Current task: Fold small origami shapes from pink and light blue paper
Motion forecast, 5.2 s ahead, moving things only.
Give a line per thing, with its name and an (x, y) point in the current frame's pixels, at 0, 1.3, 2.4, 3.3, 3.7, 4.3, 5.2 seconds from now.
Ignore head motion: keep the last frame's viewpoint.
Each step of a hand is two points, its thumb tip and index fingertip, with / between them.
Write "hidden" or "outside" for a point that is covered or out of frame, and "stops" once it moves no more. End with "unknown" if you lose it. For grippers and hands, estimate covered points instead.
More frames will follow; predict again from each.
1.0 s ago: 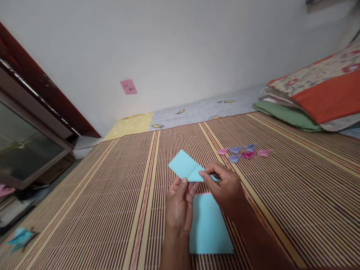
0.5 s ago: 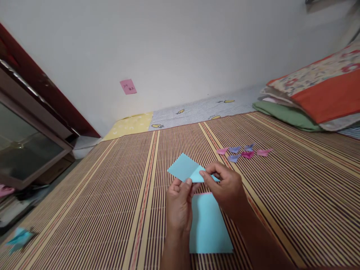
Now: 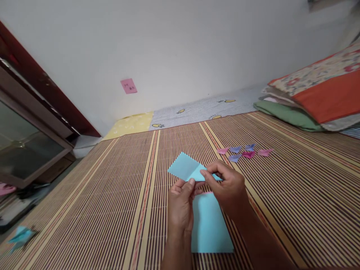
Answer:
light blue folded origami paper: (190, 169) (189, 171) (185, 173) (178, 172) (174, 171) (171, 172) (193, 165)
left hand: (198, 177)/(195, 173) (195, 177)/(191, 178) (194, 176)/(190, 175) (185, 175)/(181, 174) (182, 175)/(178, 175) (179, 174)/(177, 175) (191, 177)/(192, 184)
right hand: (204, 170)/(208, 178) (205, 170)/(209, 177) (197, 176)/(201, 183) (196, 178)/(201, 185) (198, 177)/(198, 184) (198, 175)/(200, 181) (204, 168)/(207, 180)

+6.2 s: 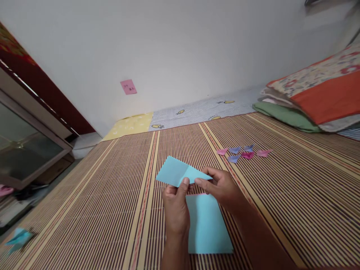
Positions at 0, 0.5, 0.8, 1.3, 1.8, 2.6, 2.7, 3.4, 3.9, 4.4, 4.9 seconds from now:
light blue folded origami paper: (179, 173) (178, 174) (176, 172) (186, 169) (187, 166) (183, 170) (189, 171) (210, 194) (187, 179) (185, 175) (190, 173)
left hand: (188, 177)/(188, 175) (186, 176)/(185, 177) (186, 176)/(185, 178) (193, 178)/(193, 182) (186, 177)/(187, 181) (184, 177)/(186, 179) (189, 179)/(192, 182) (191, 178)/(197, 192) (180, 177)/(182, 184) (182, 178)/(185, 179) (188, 179)/(195, 181)
right hand: (195, 179)/(202, 185) (195, 178)/(201, 185) (200, 179)/(202, 185) (196, 179)/(197, 184) (199, 177)/(201, 184) (210, 169)/(210, 164) (208, 172)/(207, 158) (210, 175)/(207, 179) (212, 174)/(198, 166) (196, 186)/(190, 190) (200, 177)/(200, 183)

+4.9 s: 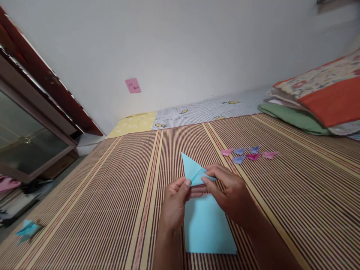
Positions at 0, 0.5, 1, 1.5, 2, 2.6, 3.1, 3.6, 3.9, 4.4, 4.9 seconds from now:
light blue folded origami paper: (195, 172) (196, 172) (197, 181) (198, 183) (198, 184) (198, 185) (186, 174) (187, 173) (188, 173) (191, 172) (197, 176)
left hand: (193, 178)/(200, 180) (201, 182)/(204, 181) (203, 186)/(202, 187) (203, 189)/(202, 193) (203, 188)/(204, 188) (204, 191)/(205, 186) (190, 177)/(189, 176) (192, 177)/(191, 179) (193, 175)/(193, 178) (195, 176)/(194, 176) (200, 178)/(201, 177)
right hand: (205, 176)/(205, 182) (208, 176)/(208, 182) (208, 183)/(209, 187) (210, 182)/(212, 188) (210, 182)/(213, 189) (210, 184)/(212, 190) (197, 184)/(196, 188) (194, 183)/(197, 190) (193, 185)/(198, 191) (195, 185)/(200, 191) (201, 176)/(203, 183)

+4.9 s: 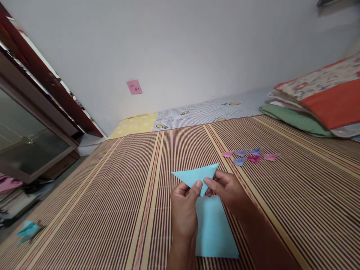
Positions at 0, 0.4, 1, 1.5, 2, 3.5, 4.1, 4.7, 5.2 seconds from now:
light blue folded origami paper: (198, 178) (203, 180) (205, 182) (206, 182) (207, 183) (209, 185) (212, 187) (200, 181) (203, 181)
left hand: (201, 180)/(202, 179) (207, 182)/(206, 177) (210, 185)/(210, 179) (212, 185)/(211, 180) (211, 185)/(213, 180) (213, 186)/(215, 186) (216, 189)/(217, 188) (204, 182)/(203, 180) (207, 184)/(206, 179)
right hand: (203, 178)/(204, 185) (210, 168)/(212, 181) (214, 175)/(215, 179) (214, 174)/(216, 181) (213, 178)/(210, 171) (217, 177)/(220, 184) (216, 179)/(217, 186) (210, 180)/(210, 177) (208, 178)/(212, 183)

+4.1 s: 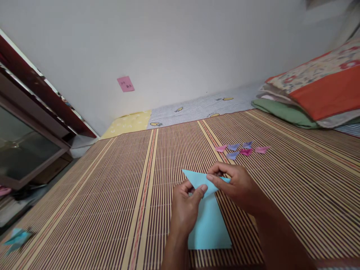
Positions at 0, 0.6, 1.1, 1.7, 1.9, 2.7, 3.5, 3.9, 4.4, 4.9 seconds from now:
light blue folded origami paper: (204, 182) (193, 177) (195, 177) (198, 178) (197, 178) (194, 176) (185, 172) (182, 172) (179, 172) (178, 172)
left hand: (208, 185)/(210, 183) (196, 178)/(196, 176) (199, 180)/(199, 175) (200, 182)/(200, 178) (200, 181)/(200, 178) (198, 180)/(197, 177) (188, 174)/(187, 177) (187, 174)/(185, 175) (183, 173)/(181, 176) (184, 172)/(182, 176)
right hand: (208, 175)/(209, 181) (202, 175)/(202, 173) (200, 174)/(204, 179) (207, 171)/(214, 176) (210, 169)/(213, 173) (212, 164)/(211, 170) (192, 182)/(196, 188) (189, 183)/(196, 188) (190, 183)/(193, 189) (192, 179)/(194, 186)

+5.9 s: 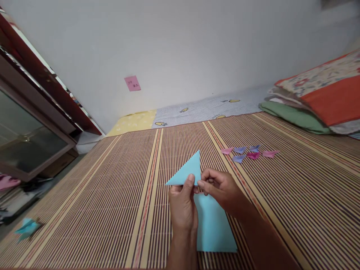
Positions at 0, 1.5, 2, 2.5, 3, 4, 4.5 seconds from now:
light blue folded origami paper: (189, 173) (201, 176) (207, 178) (203, 177) (203, 180) (206, 179) (200, 180)
left hand: (195, 173)/(194, 183) (207, 177)/(204, 175) (198, 177)/(199, 185) (193, 176)/(192, 188) (184, 173)/(184, 187) (216, 188)/(215, 191) (210, 182)/(210, 187)
right hand: (198, 182)/(203, 188) (209, 169)/(210, 170) (204, 172)/(206, 177) (199, 172)/(204, 180) (198, 174)/(202, 180) (201, 173)/(207, 180) (207, 166)/(205, 174)

